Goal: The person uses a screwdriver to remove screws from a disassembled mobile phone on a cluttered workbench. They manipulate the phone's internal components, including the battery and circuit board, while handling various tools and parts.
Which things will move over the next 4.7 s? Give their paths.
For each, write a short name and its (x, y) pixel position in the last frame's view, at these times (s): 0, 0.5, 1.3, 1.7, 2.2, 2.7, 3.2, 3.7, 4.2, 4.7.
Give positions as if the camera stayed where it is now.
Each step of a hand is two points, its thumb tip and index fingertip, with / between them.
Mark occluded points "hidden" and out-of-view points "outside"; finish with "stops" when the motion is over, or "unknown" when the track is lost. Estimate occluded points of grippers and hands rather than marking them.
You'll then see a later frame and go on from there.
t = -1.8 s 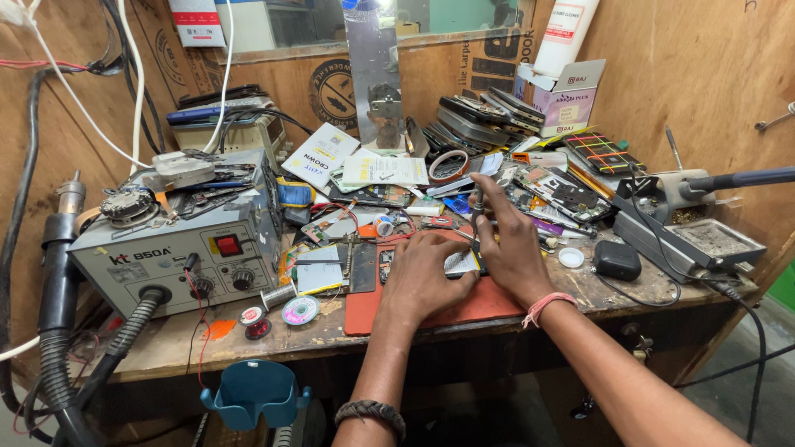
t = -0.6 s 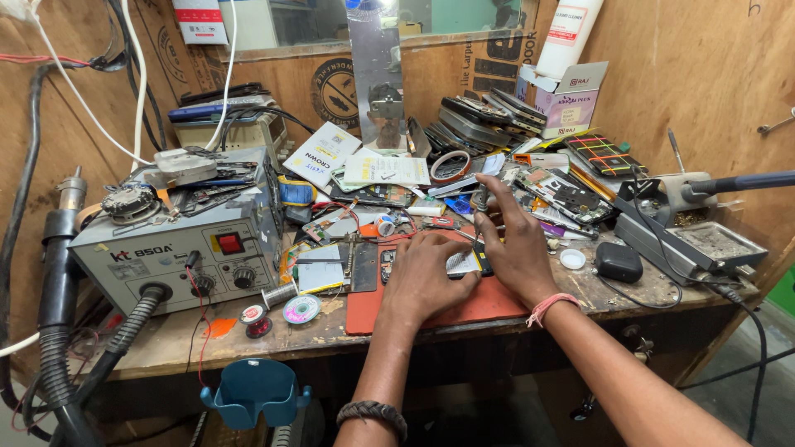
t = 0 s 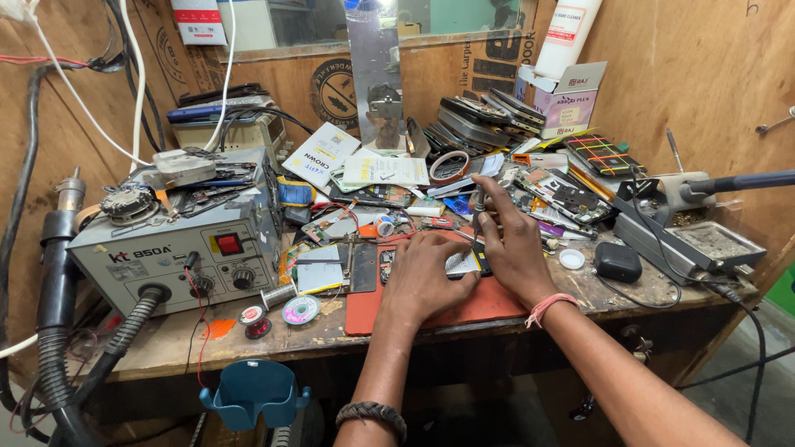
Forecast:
right hand: (482, 216)/(476, 176) (474, 217)/(476, 177) (470, 222)/(471, 177) (474, 222)/(469, 175) (466, 223)/(468, 176) (468, 226)/(473, 175) (473, 225)/(476, 174) (469, 227)/(474, 177) (464, 228)/(466, 182) (471, 229)/(465, 180)

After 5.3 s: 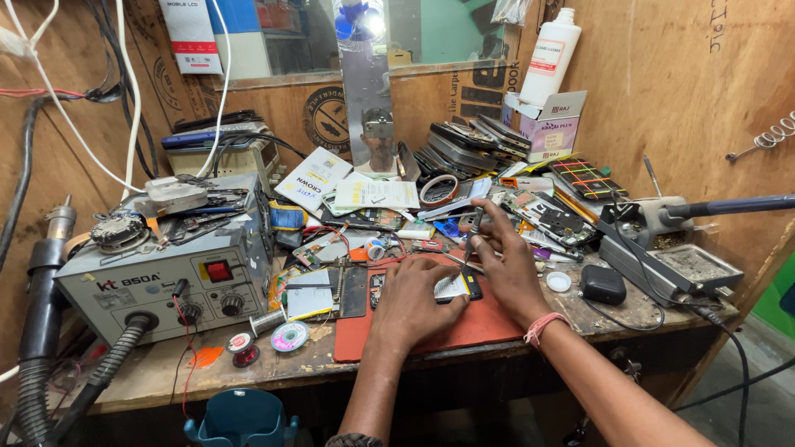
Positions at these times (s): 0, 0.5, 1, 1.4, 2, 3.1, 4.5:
right hand: (473, 239)/(473, 200) (465, 239)/(469, 203) stops

